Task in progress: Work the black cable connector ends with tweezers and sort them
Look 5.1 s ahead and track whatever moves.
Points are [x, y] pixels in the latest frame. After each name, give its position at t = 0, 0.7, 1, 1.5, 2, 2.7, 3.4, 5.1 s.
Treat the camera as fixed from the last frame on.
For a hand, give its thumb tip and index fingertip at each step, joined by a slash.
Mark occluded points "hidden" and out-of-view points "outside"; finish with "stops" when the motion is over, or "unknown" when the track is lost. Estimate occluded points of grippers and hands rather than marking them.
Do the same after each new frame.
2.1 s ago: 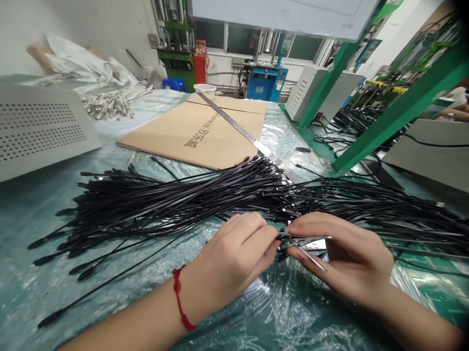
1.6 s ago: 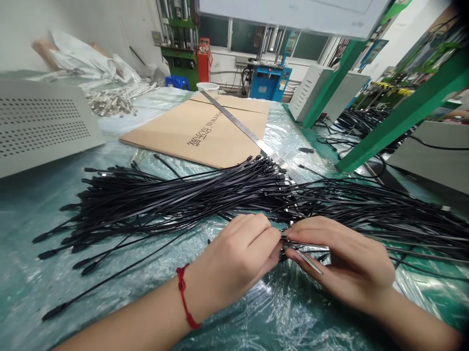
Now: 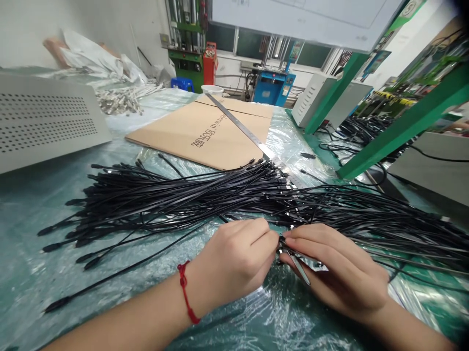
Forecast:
small metal tweezers: [296, 260] [294, 220] [298, 221] [304, 216] [294, 216] [307, 257] [304, 253] outside
black cable with connectors: [281, 241] [281, 236] [285, 235] [289, 233] [289, 235] [286, 236] [283, 239] hidden
left hand: [272, 245]/[269, 255] [273, 240]/[280, 239] [277, 241]/[285, 232] [279, 238]/[289, 232] [275, 237]/[288, 232] [277, 240]/[283, 236] [277, 241]/[280, 241] [262, 228]/[266, 233]
right hand: [290, 255]/[286, 246] [288, 228]/[287, 222] [291, 222]/[287, 217] [296, 220]/[291, 215] [293, 219]/[285, 220] [288, 249]/[294, 238] [289, 246]/[291, 238] outside

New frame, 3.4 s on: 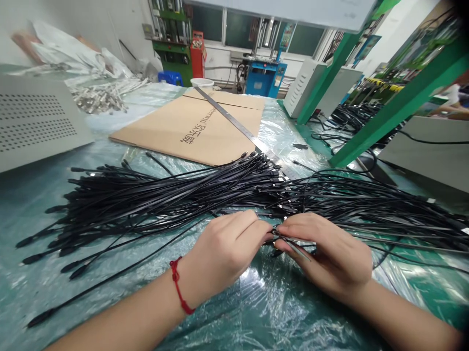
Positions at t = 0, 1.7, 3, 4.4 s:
small metal tweezers: [295, 245] outside [304, 253] [305, 238]
black cable with connectors: hidden [266, 226] [281, 241] [282, 234]
left hand: [267, 235]/[271, 234] [254, 222]/[259, 227] [271, 245]/[275, 247] [269, 240]/[278, 233]
right hand: [280, 239]/[281, 231] outside [289, 255]/[290, 242] [287, 239]/[292, 228]

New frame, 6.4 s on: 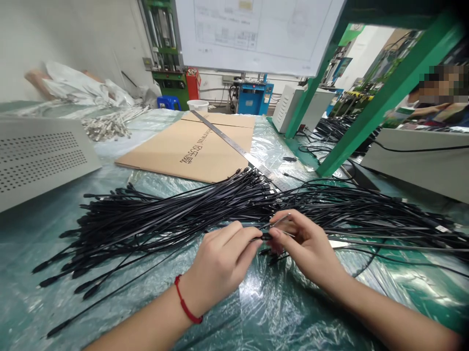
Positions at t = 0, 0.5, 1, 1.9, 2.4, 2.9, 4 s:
small metal tweezers: [279, 223] [285, 229] [294, 245] [290, 264] [287, 264] [293, 258] [286, 225]
black cable with connectors: [266, 236] [264, 235] [271, 241] [271, 248] [270, 249] [271, 247] [273, 241]
left hand: [257, 243]/[262, 237] [257, 242]/[260, 236] [257, 245]/[264, 241] [261, 252]/[267, 249] stops
right hand: [272, 233]/[271, 226] [273, 234]/[274, 225] [277, 243]/[281, 234] [275, 260]/[276, 249] [274, 258]/[271, 251] [276, 253]/[278, 248] [278, 244]/[273, 227]

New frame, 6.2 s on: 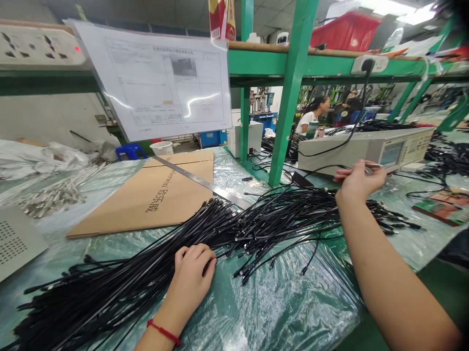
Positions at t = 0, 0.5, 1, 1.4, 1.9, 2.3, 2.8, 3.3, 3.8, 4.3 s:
small metal tweezers: hidden [292, 176] [239, 234] [237, 244] [241, 245] [245, 245] [244, 273] [243, 274] [248, 264] [232, 249]
black cable with connectors: hidden [229, 264] [248, 277] [238, 274] [234, 271] [232, 270] [231, 271] [230, 271] [231, 270] [228, 272]
left hand: [211, 259]/[216, 262] [222, 270]/[226, 273] [231, 284]/[238, 277] [229, 281]/[233, 276] [228, 280]/[231, 274] [225, 279]/[226, 273] stops

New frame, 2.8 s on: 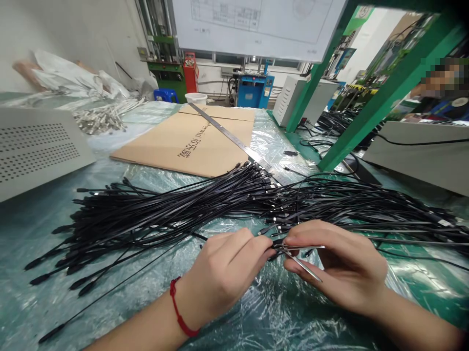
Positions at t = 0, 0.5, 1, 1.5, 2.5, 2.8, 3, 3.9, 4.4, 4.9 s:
small metal tweezers: [301, 257] [300, 258] [308, 249] [281, 222] [295, 261] [298, 232] [284, 220] [326, 185] [413, 170] outside
black cable with connectors: [278, 247] [277, 247] [278, 246] [276, 247] [273, 248] [275, 245] [275, 244] [314, 193] outside hidden
left hand: [268, 252]/[273, 244] [268, 252]/[273, 244] [268, 252]/[273, 245] [268, 250]/[273, 244] [264, 248]/[270, 250] [267, 250]/[271, 247] [266, 249]/[271, 242] [242, 218]/[244, 213] [236, 217]/[240, 213] [240, 223]/[244, 229]
right hand: [287, 258]/[287, 245] [286, 257]/[285, 246] [288, 250]/[289, 239] [277, 232]/[275, 224] [283, 260]/[278, 253] [284, 240]/[285, 230] [278, 228]/[278, 221] [327, 181]/[322, 179] outside outside/[448, 135]

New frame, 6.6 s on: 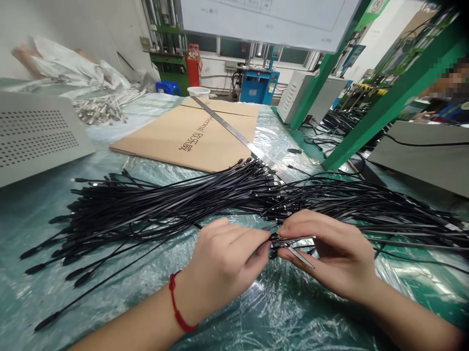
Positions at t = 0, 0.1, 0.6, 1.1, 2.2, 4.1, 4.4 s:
small metal tweezers: [296, 248] [295, 248] [293, 249] [295, 223] [298, 255] outside outside
black cable with connectors: [274, 237] [274, 237] [273, 240] [276, 237] [275, 240] outside hidden
left hand: [265, 241]/[273, 240] [264, 242]/[272, 241] [262, 242]/[272, 241] [268, 243]/[272, 238] [265, 242]/[269, 243] [247, 218]/[248, 214] [246, 219]/[247, 223]
right hand: [282, 252]/[280, 237] [282, 252]/[280, 237] [280, 250]/[277, 243] [283, 229]/[285, 219] [282, 253]/[281, 245] outside [461, 144]/outside

